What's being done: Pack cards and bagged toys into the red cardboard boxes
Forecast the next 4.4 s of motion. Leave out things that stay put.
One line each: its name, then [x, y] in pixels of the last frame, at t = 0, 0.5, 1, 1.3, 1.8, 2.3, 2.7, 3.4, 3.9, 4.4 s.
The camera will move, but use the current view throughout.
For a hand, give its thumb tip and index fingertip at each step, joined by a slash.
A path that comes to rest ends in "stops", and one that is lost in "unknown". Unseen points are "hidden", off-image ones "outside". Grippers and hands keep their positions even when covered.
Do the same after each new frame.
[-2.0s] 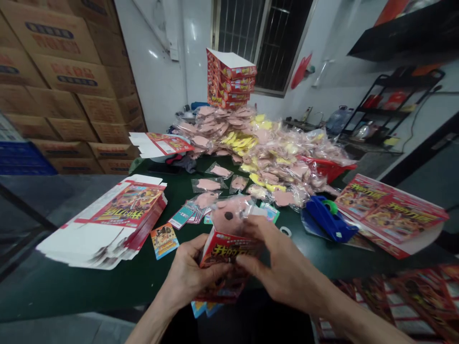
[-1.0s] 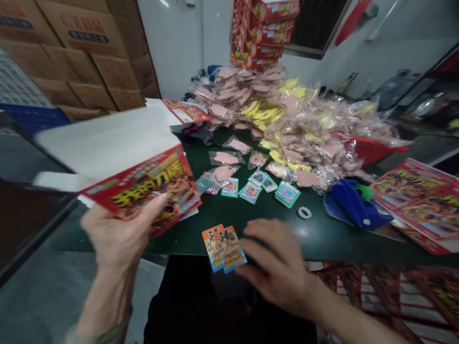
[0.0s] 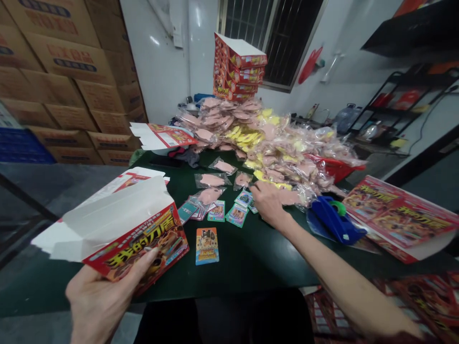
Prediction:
red cardboard box: [136, 241] [143, 243] [198, 248] [237, 261] [226, 257] [223, 249] [221, 258] [220, 260] [223, 253] [226, 251]
orange and blue card: [234, 223] [252, 202] [270, 180] [271, 220] hidden hidden hidden hidden hidden hidden
left hand: [153, 251]/[137, 245] [155, 253]/[141, 246] [200, 256]/[193, 246] [235, 280]/[231, 253] [235, 272]/[226, 247] [204, 247]/[202, 235] [201, 232]/[205, 227] [207, 247]/[215, 246] [223, 261]/[218, 244] [222, 257]/[213, 234]
right hand: [254, 193]/[251, 193] [246, 202]/[247, 197] [282, 174]/[282, 159] [292, 214]/[306, 176] [228, 278]/[228, 246] [244, 242]/[243, 231] [250, 240]/[245, 227] [253, 253]/[244, 247] [241, 261]/[241, 246] [239, 261]/[255, 236]

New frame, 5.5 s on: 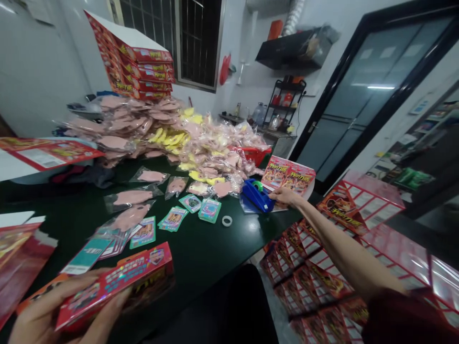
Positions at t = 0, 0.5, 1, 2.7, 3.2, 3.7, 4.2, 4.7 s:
red cardboard box: hidden hidden [130, 281] [275, 180] [298, 180] hidden hidden hidden
red cardboard box: outside outside outside outside outside outside outside [99, 319]

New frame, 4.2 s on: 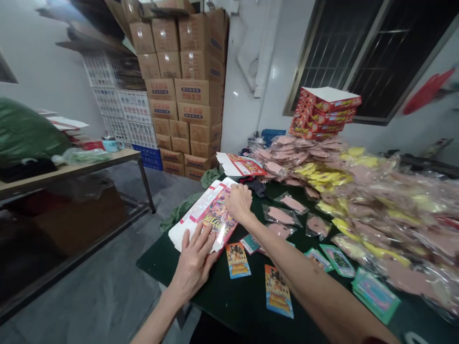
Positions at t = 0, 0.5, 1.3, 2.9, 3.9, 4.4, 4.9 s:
red cardboard box: [213, 216] [314, 313] [342, 304] [388, 343] hidden hidden [336, 311]
left hand: [212, 252]/[218, 236] [299, 302]/[288, 266] [325, 301]/[304, 252] [368, 317]/[386, 325] unknown
right hand: [225, 194]/[229, 192] [295, 267]/[301, 277] [380, 318]/[396, 303] outside/[417, 339] outside outside outside

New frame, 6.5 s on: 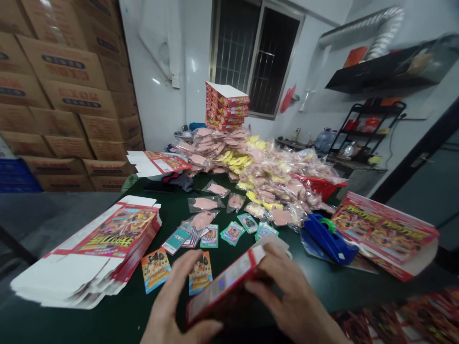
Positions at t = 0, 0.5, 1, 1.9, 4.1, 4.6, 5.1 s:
orange and blue card: hidden hidden hidden hidden [202, 274] [214, 281] [221, 250]
red cardboard box: [229, 285] [211, 287] [195, 289] [247, 310] hidden [38, 336] [122, 314]
bagged pink toy: [235, 203] [233, 201] [256, 217] [261, 278] hidden hidden hidden
right hand: [248, 288]/[249, 293] [232, 208]/[233, 199] [274, 219]/[268, 221] [279, 295]/[254, 275] [198, 323]/[201, 284] [220, 291]/[215, 291] [233, 247]/[228, 246]

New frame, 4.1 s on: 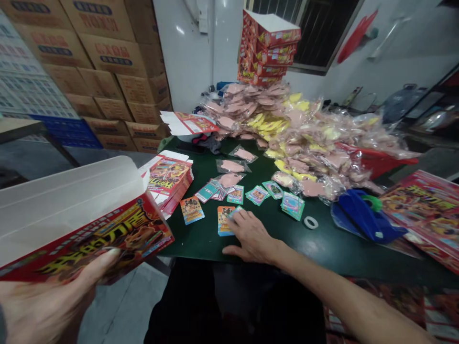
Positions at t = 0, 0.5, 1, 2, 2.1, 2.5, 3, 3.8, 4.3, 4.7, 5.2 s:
orange and blue card: [227, 219] [237, 226] [246, 202] [268, 216] [269, 217] [252, 217] hidden hidden hidden hidden hidden
red cardboard box: hidden [121, 226] [170, 227] [249, 229] [252, 231] [247, 225] [247, 222] [247, 227] [245, 230] stops
right hand: [223, 250]/[226, 226] [242, 233]/[238, 233] [259, 201]/[253, 200] [265, 243]/[275, 202] [268, 235]/[278, 206] [257, 239]/[260, 216] [256, 229]/[256, 209] [284, 221]/[299, 203] [274, 232]/[271, 219] [279, 237]/[270, 221] [273, 242]/[271, 225]

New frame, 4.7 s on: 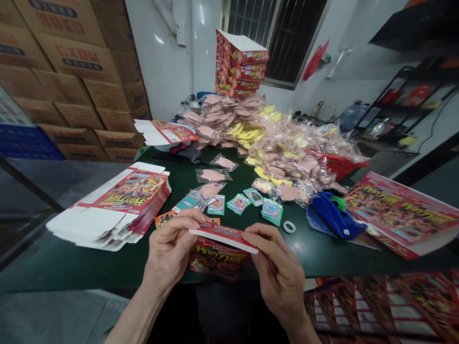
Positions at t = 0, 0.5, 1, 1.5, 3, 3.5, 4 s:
red cardboard box: [220, 250] [222, 253] [216, 253] [221, 249] [225, 235] stops
left hand: [199, 233]/[197, 227] [207, 246]/[205, 231] [199, 242]/[203, 238] [217, 254]/[213, 230] [234, 236]/[215, 209] unknown
right hand: [255, 252]/[246, 237] [249, 259]/[246, 241] [248, 260]/[240, 248] [240, 259]/[242, 245] [372, 202]/[365, 202] [373, 210]/[367, 209] [356, 231]/[358, 230]

